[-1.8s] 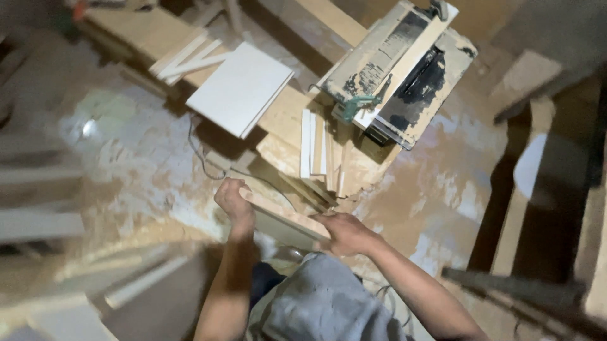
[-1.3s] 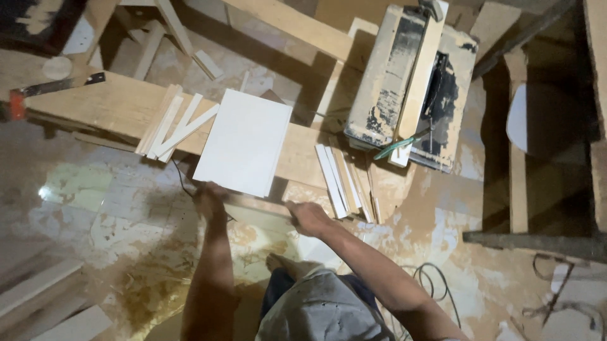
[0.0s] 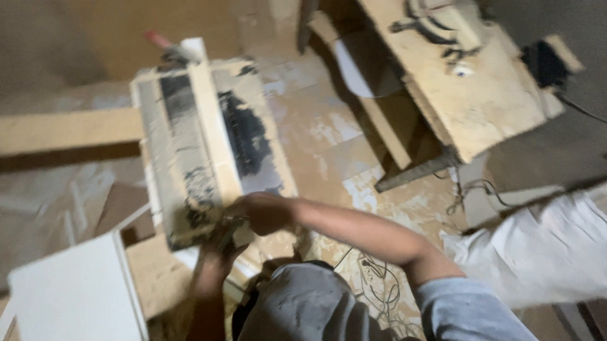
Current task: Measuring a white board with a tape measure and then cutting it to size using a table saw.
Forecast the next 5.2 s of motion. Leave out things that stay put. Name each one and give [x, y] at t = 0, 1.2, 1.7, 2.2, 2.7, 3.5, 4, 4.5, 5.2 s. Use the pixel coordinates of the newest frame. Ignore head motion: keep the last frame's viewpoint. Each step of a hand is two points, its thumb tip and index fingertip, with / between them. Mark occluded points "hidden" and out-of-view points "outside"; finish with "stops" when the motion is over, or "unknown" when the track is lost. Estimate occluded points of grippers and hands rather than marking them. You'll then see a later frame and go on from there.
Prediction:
green clamp: [230, 224] [224, 234] [221, 236] [220, 236] [222, 238] [207, 242] [211, 241] [217, 239] [217, 239]
wooden fence strip: [214, 133] [212, 159] [211, 160] [210, 158] [210, 154] [207, 141] [192, 141] [197, 138] [214, 148]
left hand: [247, 244]/[232, 218] [215, 227]/[226, 221] [211, 226]/[224, 222] [212, 226]/[223, 221] [206, 224]/[219, 221] [227, 238]/[224, 236] [207, 228]/[214, 228] [183, 132]/[155, 133] [209, 75]/[164, 58]
right hand: [255, 221]/[222, 223] [236, 245]/[236, 249] [235, 247]/[235, 244] [234, 251]/[238, 245] [236, 251]/[239, 246] [203, 230]/[214, 226] [211, 205]/[207, 227] [264, 169]/[284, 156] [266, 159]/[284, 158]

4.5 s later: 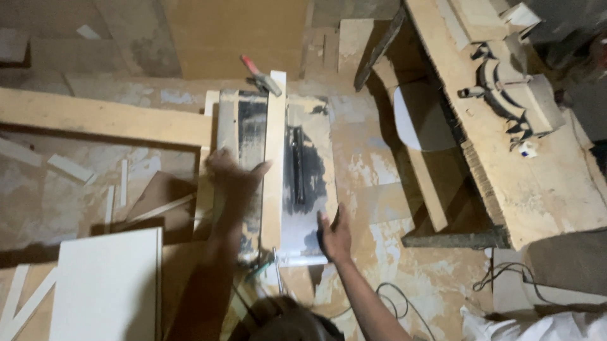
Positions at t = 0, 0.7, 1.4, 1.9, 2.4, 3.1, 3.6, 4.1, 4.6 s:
blue and yellow tape measure: [527, 150] [527, 150] [527, 150] [527, 150] [527, 150] hidden hidden hidden [500, 319]
left hand: [265, 163]/[238, 157] [291, 110]/[256, 85] [286, 112]/[252, 83] [251, 146]/[236, 136] [374, 302]/[364, 295] [525, 180]/[528, 172] [531, 170]/[531, 163] [525, 287]/[515, 288] [444, 291]/[443, 281]
right hand: [325, 214]/[343, 203] [327, 203]/[340, 203] [331, 202]/[341, 206] [336, 205]/[340, 207] [418, 286]/[418, 291] unknown

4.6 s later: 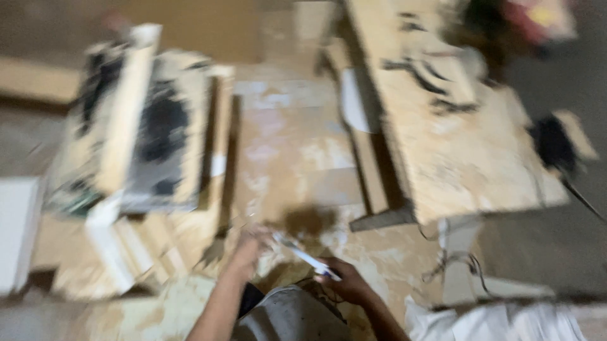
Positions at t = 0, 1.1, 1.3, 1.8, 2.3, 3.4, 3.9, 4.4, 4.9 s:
blue and yellow tape measure: [324, 271] [232, 143] [231, 142] [232, 143] [228, 149] [230, 134] [235, 136] [233, 135] [241, 142]
left hand: [270, 240]/[271, 230] [134, 256]/[138, 257] [122, 249]/[130, 252] [103, 247]/[113, 248] [102, 251]/[112, 252] stops
right hand: [318, 278]/[317, 264] [224, 146]/[230, 139] [221, 145]/[229, 139] [223, 146]/[228, 139] [222, 154]/[225, 143] [222, 139]/[228, 134] [225, 137]/[232, 133] [223, 137]/[231, 134] [229, 139]/[237, 141]

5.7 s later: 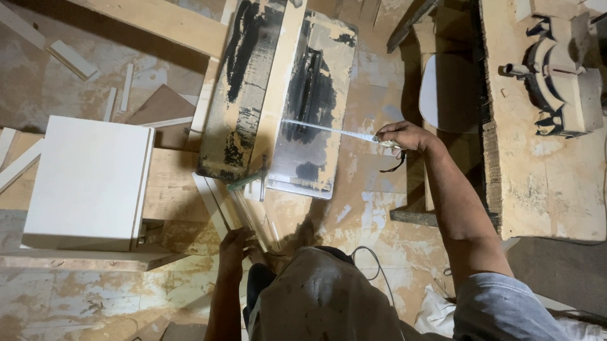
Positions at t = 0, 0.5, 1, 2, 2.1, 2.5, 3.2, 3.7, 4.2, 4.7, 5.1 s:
blue and yellow tape measure: [389, 141] [414, 104] [396, 89] [403, 125] [400, 161] [309, 230] [285, 206] stops
left hand: [250, 229]/[249, 229] [249, 226]/[251, 226] [256, 226]/[256, 226] [256, 229]/[256, 229] [257, 223]/[257, 225] [239, 176]/[221, 175] [237, 163]/[222, 158] [256, 172]/[244, 163] [248, 197]/[241, 192] [224, 205]/[239, 199] [233, 264]/[238, 270]
right hand: [377, 137]/[379, 138] [406, 101]/[400, 98] [388, 84]/[384, 84] [400, 113]/[396, 106] [389, 150]/[385, 147] [300, 235]/[311, 222] [283, 213]/[289, 203] [286, 232]/[296, 218] [271, 242]/[276, 232] [258, 217]/[266, 210] [205, 285]/[209, 262]

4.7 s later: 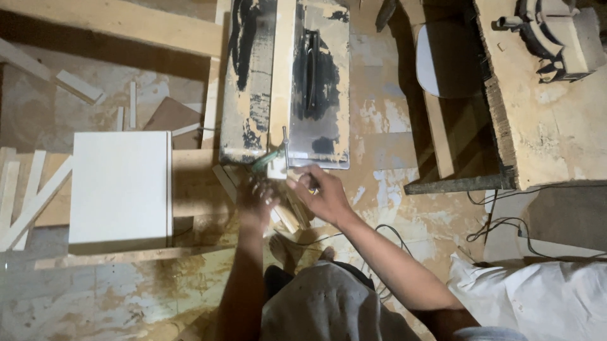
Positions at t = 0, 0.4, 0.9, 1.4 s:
long white board: [128, 257] [128, 257] [142, 269] [166, 255]
left hand: [255, 182]/[267, 175] [268, 245]/[273, 250] outside outside
right hand: [291, 184]/[296, 177] [252, 253]/[252, 233] [122, 297]/[108, 254] [101, 264]/[97, 257]

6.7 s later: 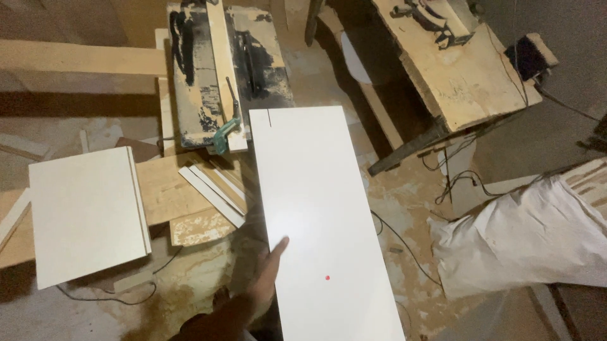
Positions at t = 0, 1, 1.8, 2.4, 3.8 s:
long white board: [322, 237] [169, 208] [90, 224] [97, 218] [97, 218]
left hand: [286, 238]/[280, 254] [94, 236]/[115, 253] [50, 252]/[69, 266] [124, 219]/[119, 232] [244, 148]/[237, 134]

